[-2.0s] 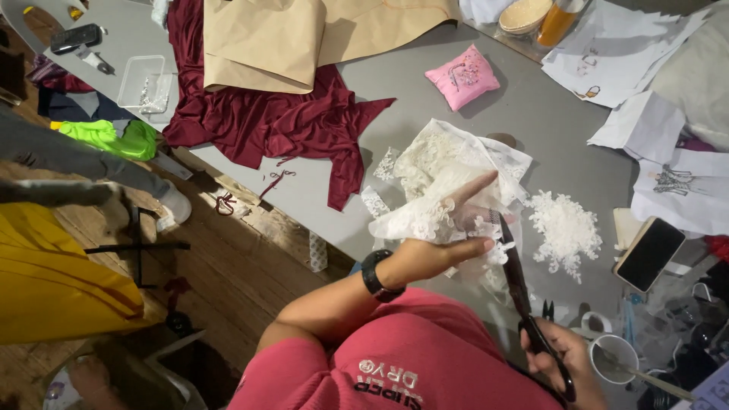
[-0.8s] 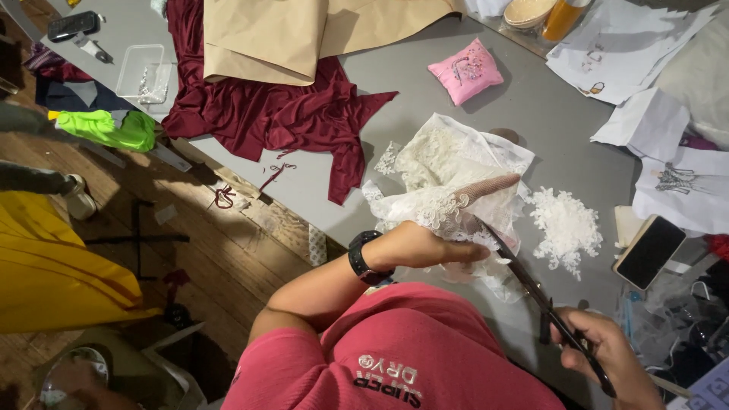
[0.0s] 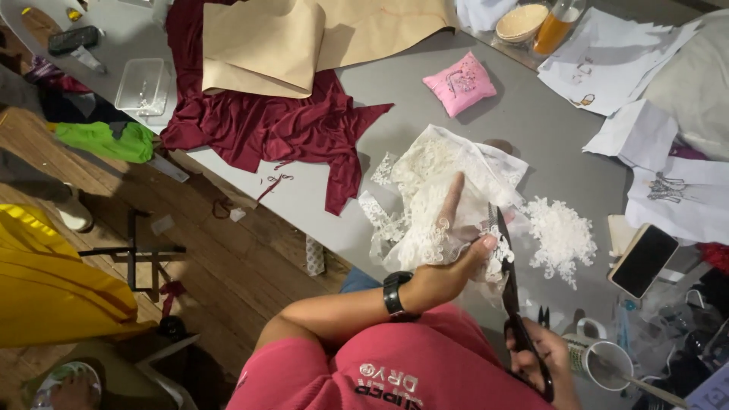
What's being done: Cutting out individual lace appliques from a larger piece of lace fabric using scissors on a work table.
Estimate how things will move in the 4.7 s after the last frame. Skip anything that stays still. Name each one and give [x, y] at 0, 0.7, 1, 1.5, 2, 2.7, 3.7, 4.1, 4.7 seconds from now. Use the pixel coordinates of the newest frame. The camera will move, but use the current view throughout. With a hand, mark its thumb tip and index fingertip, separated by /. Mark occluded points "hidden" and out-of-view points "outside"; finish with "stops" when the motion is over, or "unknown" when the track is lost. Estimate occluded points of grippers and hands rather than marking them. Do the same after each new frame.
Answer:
large black scissors: [511, 301] [514, 293] [521, 297] [526, 307] [537, 310] [541, 312] [539, 311] [528, 303] [515, 296]
left hand: [492, 240]/[456, 174] [489, 235]/[454, 172] [492, 243]/[466, 176] [485, 248]/[507, 202] [481, 261]/[512, 198] [478, 270]/[513, 202] [497, 260]/[508, 193] [496, 258]/[505, 192] [492, 236]/[513, 222]
right hand: [517, 350]/[507, 335] [519, 349]/[511, 345] [527, 348]/[521, 351] [543, 361]/[529, 354] [567, 372]/[546, 356] [564, 372]/[562, 368] [553, 368]/[548, 362] [531, 358]/[539, 361] [517, 348]/[511, 334]

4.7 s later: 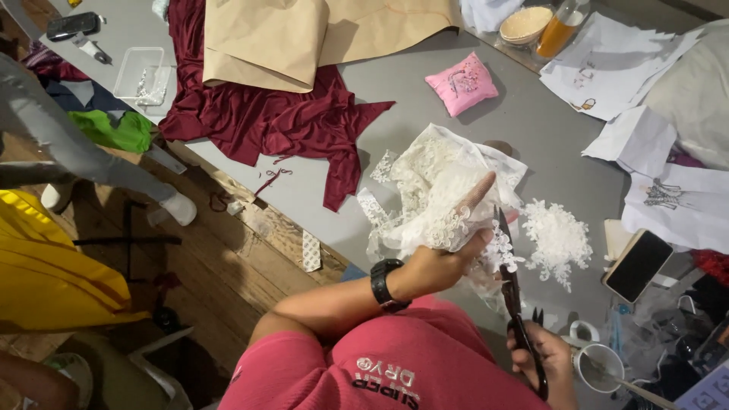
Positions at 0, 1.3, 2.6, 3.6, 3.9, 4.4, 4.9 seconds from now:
large black scissors: [511, 296] [533, 305] [499, 272] stops
left hand: [492, 235]/[513, 221] [485, 245]/[507, 201] [400, 211]/[407, 214] [423, 208]/[439, 221] [433, 202]/[432, 205] [452, 203]/[455, 204] [428, 229]/[417, 243]
right hand: [512, 348]/[506, 334] [538, 360]/[544, 362] [499, 317]/[497, 327] [487, 318]/[494, 329] [490, 318]/[495, 331] [488, 320]/[494, 331] [494, 324]/[492, 325]

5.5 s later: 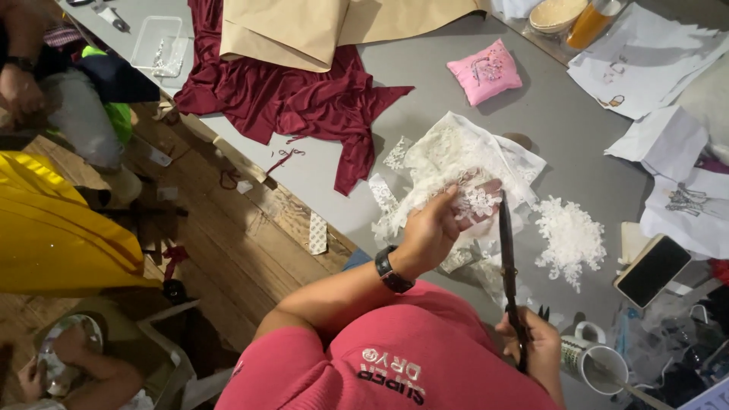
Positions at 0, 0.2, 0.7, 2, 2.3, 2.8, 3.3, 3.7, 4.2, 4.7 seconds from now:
large black scissors: [508, 273] [507, 279] [511, 287] [539, 304] [546, 306] [549, 305] [538, 299] [526, 295] stops
left hand: [458, 191]/[445, 214] [479, 210]/[479, 190] [472, 217]/[479, 195] [463, 230]/[489, 192] [464, 237]/[493, 205] [462, 243]/[490, 207] [478, 236]/[490, 200] [485, 234]/[494, 199] [484, 233]/[493, 205] [481, 244]/[486, 208]
right hand: [503, 329]/[500, 326] [499, 329]/[503, 333] [519, 330]/[513, 337] [555, 362]/[570, 368] [573, 364]/[584, 377] [577, 358]/[598, 368] [553, 363]/[556, 358] [531, 354]/[539, 358] [521, 350]/[540, 362] [525, 354]/[537, 364]

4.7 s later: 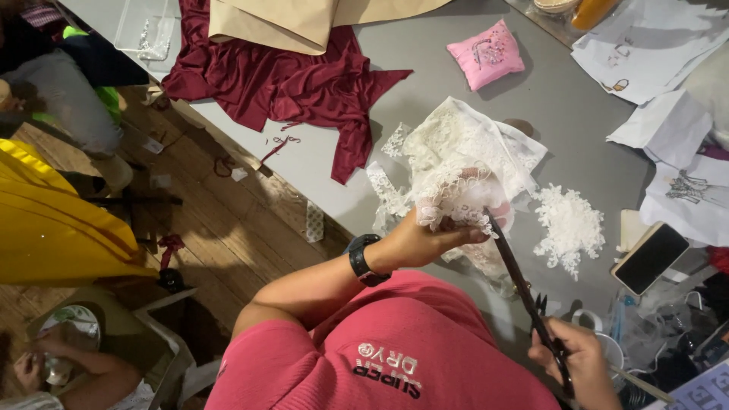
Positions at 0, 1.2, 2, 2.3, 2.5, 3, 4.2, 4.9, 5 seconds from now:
large black scissors: [523, 288] [509, 286] [506, 284] [504, 282] [508, 285] [509, 285] [527, 305] [564, 336] [577, 325]
large white lace fabric: [461, 182] [464, 184] [462, 182] [463, 184] [463, 186] [464, 185] [465, 185] [477, 197] [484, 189]
left hand: [484, 236]/[489, 199] [486, 238]/[495, 225] [485, 237]/[490, 222] [488, 237]/[490, 239] [488, 242]/[504, 221] [488, 248]/[501, 233] [408, 176]/[461, 200] [506, 244]/[516, 254] [511, 229]/[525, 230]
right hand: [525, 344]/[536, 353] [509, 336]/[513, 336] [517, 338]/[509, 339] [513, 333]/[503, 333] [514, 335]/[509, 335] [512, 331]/[511, 337] [523, 360]/[539, 345] [586, 400]/[615, 385] [592, 396]/[621, 368]

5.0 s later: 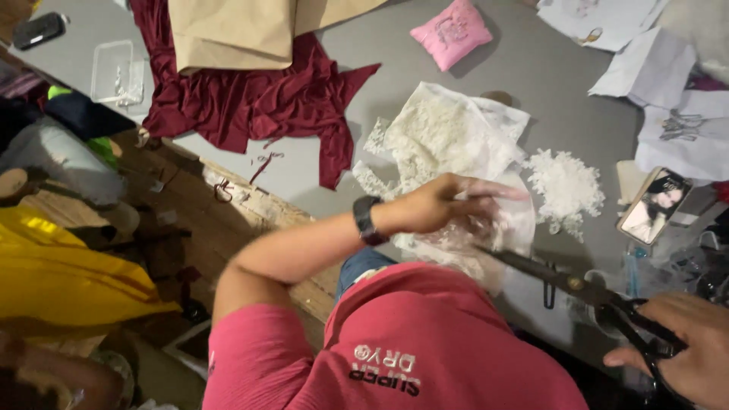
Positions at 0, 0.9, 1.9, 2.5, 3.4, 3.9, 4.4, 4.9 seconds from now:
large black scissors: [581, 289] [522, 249] [549, 204] [527, 245] [514, 240] stops
large white lace fabric: [456, 173] [456, 166] [443, 201] [430, 177] [454, 165] [468, 170] [477, 168] [476, 170]
left hand: [488, 208]/[504, 206] [436, 219]/[388, 134] [447, 202]/[487, 224] [435, 199]/[460, 183] [451, 220]/[465, 189] [429, 213]/[439, 193] [450, 215]/[465, 196] [450, 216]/[466, 197]
right hand: [605, 359]/[631, 326] [498, 276]/[511, 278] [479, 257]/[497, 246] [505, 261]/[516, 265] [550, 235]/[564, 236] [640, 191]/[656, 185] [692, 208]/[691, 195] [635, 216]/[686, 203]

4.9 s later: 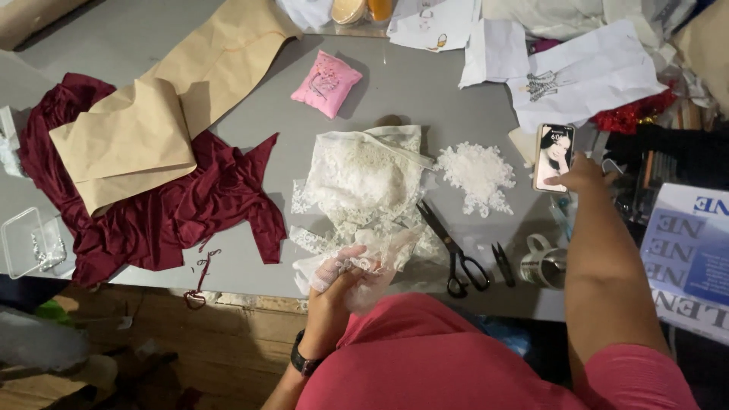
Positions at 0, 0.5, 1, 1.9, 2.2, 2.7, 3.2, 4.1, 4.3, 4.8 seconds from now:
left hand: [357, 273]/[365, 249] [362, 268]/[370, 247] [363, 267]/[371, 248] [363, 267]/[373, 249] [364, 275]/[372, 263] [369, 282]/[372, 265] [365, 274]/[376, 270] [364, 264]/[373, 246] [366, 262]/[375, 245] [376, 264]/[387, 247]
right hand: [542, 182]/[576, 154] [543, 167]/[567, 167] [541, 171]/[573, 159] [561, 180]/[574, 170] [559, 170]/[574, 170] [554, 172]/[570, 173] [568, 167]/[574, 169] [536, 134]/[551, 121] [541, 136]/[550, 133] [557, 180]/[582, 155]

